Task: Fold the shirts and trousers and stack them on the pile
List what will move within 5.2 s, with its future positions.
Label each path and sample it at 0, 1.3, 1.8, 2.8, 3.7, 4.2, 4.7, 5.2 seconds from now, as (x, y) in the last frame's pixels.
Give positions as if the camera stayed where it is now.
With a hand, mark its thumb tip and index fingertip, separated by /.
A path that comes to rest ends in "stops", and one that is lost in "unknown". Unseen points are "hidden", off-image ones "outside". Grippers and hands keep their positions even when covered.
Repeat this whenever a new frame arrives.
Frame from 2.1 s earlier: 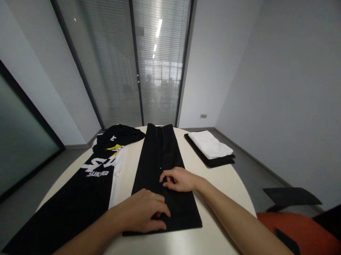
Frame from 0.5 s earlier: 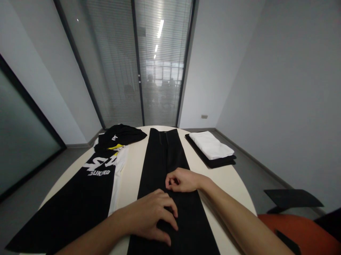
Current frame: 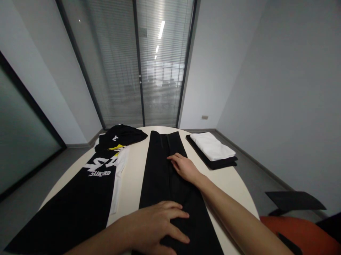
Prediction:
black trousers: (170, 188) (170, 186) (169, 181) (168, 180) (168, 175) (168, 176) (167, 171) (167, 165)
left hand: outside/(191, 243) outside/(191, 214) (166, 239)/(187, 207) (158, 192)/(161, 176) (154, 201)/(159, 178) (154, 201)/(159, 178) (156, 218)/(165, 190) (162, 190)/(165, 184)
right hand: (173, 162)/(168, 159) (165, 159)/(168, 150) (169, 164)/(169, 154) (174, 175)/(170, 166) (181, 237)/(177, 226) (174, 242)/(167, 227) (176, 216)/(169, 208) (170, 191)/(171, 188)

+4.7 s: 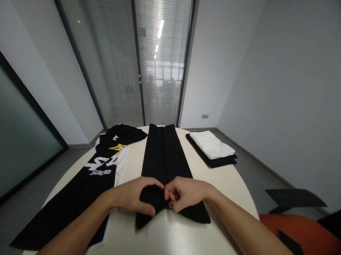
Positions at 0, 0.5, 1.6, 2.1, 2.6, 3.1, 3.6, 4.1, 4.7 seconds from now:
black trousers: (166, 169) (165, 162) (165, 161) (165, 161) (164, 160) (167, 170) (166, 161) (166, 176) (167, 167)
left hand: (155, 214)/(164, 187) (161, 187)/(164, 181) (154, 179)/(156, 169) (151, 175)/(148, 172) (146, 178)/(143, 174) (146, 192)/(145, 183) (149, 166)/(145, 155) (148, 175)/(151, 161) (145, 160)/(142, 157)
right hand: (174, 212)/(168, 205) (168, 188)/(169, 185) (170, 173)/(166, 168) (185, 182)/(179, 170) (181, 174)/(177, 166) (190, 191)/(182, 181) (179, 160)/(178, 156) (184, 173)/(179, 165) (182, 160)/(181, 155)

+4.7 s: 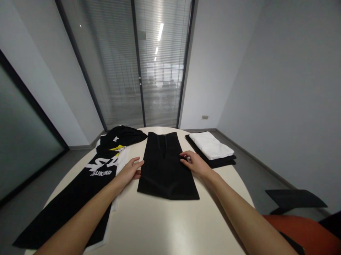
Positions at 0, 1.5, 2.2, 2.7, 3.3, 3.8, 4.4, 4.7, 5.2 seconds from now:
black trousers: (166, 167) (166, 179) (167, 180) (168, 185) (169, 199) (169, 194) (170, 205) (171, 203) (172, 202)
left hand: (144, 161)/(141, 158) (145, 180)/(150, 176) (149, 171)/(148, 163) (146, 162)/(147, 155) (149, 171)/(151, 166) (152, 164)/(151, 154) (148, 166)/(148, 156) (149, 166)/(146, 157) (146, 166)/(145, 155)
right hand: (181, 160)/(180, 156) (185, 172)/(182, 168) (182, 165)/(179, 154) (185, 160)/(186, 158) (182, 171)/(180, 165) (180, 159)/(179, 154) (183, 165)/(179, 161) (180, 160)/(177, 156) (185, 160)/(182, 153)

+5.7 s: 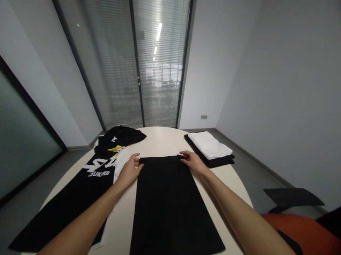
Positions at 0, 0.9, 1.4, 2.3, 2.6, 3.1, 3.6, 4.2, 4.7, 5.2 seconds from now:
black trousers: (170, 200) (171, 201) (166, 188) (165, 194) (162, 179) (163, 175) (164, 171) (164, 171) (165, 173) (165, 175)
left hand: (142, 164)/(140, 154) (143, 168)/(140, 168) (140, 155)/(137, 153) (132, 192)/(134, 186) (143, 177)/(145, 171) (139, 190)/(148, 163) (142, 178)/(146, 156) (144, 176)/(145, 176) (147, 181)/(143, 184) (147, 187)/(153, 185)
right hand: (181, 160)/(179, 155) (181, 161)/(186, 163) (182, 151)/(185, 151) (192, 178)/(183, 172) (181, 167)/(180, 162) (180, 167)/(178, 156) (179, 161)/(180, 151) (180, 169)/(179, 168) (183, 175)/(179, 170) (187, 179)/(179, 165)

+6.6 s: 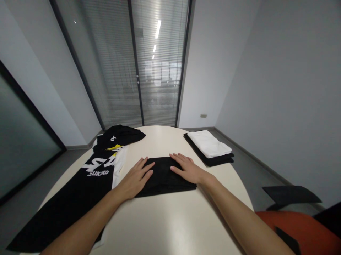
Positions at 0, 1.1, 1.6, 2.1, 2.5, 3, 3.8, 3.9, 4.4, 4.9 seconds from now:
black trousers: (165, 176) (166, 179) (164, 175) (163, 178) (168, 180) (176, 185) (171, 199) (169, 196) (167, 171) (169, 170)
left hand: (152, 174)/(155, 164) (148, 162)/(148, 161) (144, 159)/(143, 156) (144, 160)/(145, 156) (148, 161)/(147, 157) (152, 170)/(152, 160) (150, 180)/(153, 179) (149, 179)/(151, 178) (157, 181)/(156, 169) (165, 186)/(166, 171)
right hand: (171, 171)/(170, 156) (180, 166)/(182, 162) (181, 164)/(182, 161) (166, 162)/(165, 152) (164, 161)/(166, 159) (170, 164)/(172, 164) (137, 240)/(143, 198) (143, 241)/(145, 203) (176, 174)/(176, 170) (175, 162)/(178, 160)

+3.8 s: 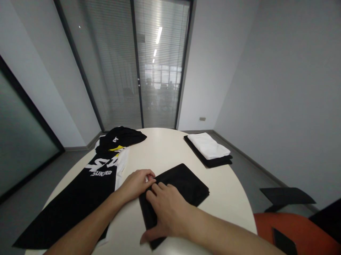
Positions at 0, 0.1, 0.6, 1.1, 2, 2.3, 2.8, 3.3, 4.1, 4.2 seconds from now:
black trousers: (174, 198) (171, 196) (169, 171) (171, 171) (181, 165) (189, 157) (207, 140) (212, 143) stops
left hand: (153, 180)/(156, 179) (151, 179)/(153, 179) (160, 181)/(159, 169) (167, 186)/(168, 171) (167, 188)/(171, 175) (164, 185)/(166, 173) stops
right hand: (142, 236)/(146, 197) (148, 237)/(148, 202) (178, 174)/(177, 171) (176, 163)/(179, 161) (183, 152)/(184, 151) (190, 142)/(191, 141) (207, 123)/(209, 121) (197, 138)/(201, 134) (194, 137)/(201, 136) (194, 136)/(202, 136)

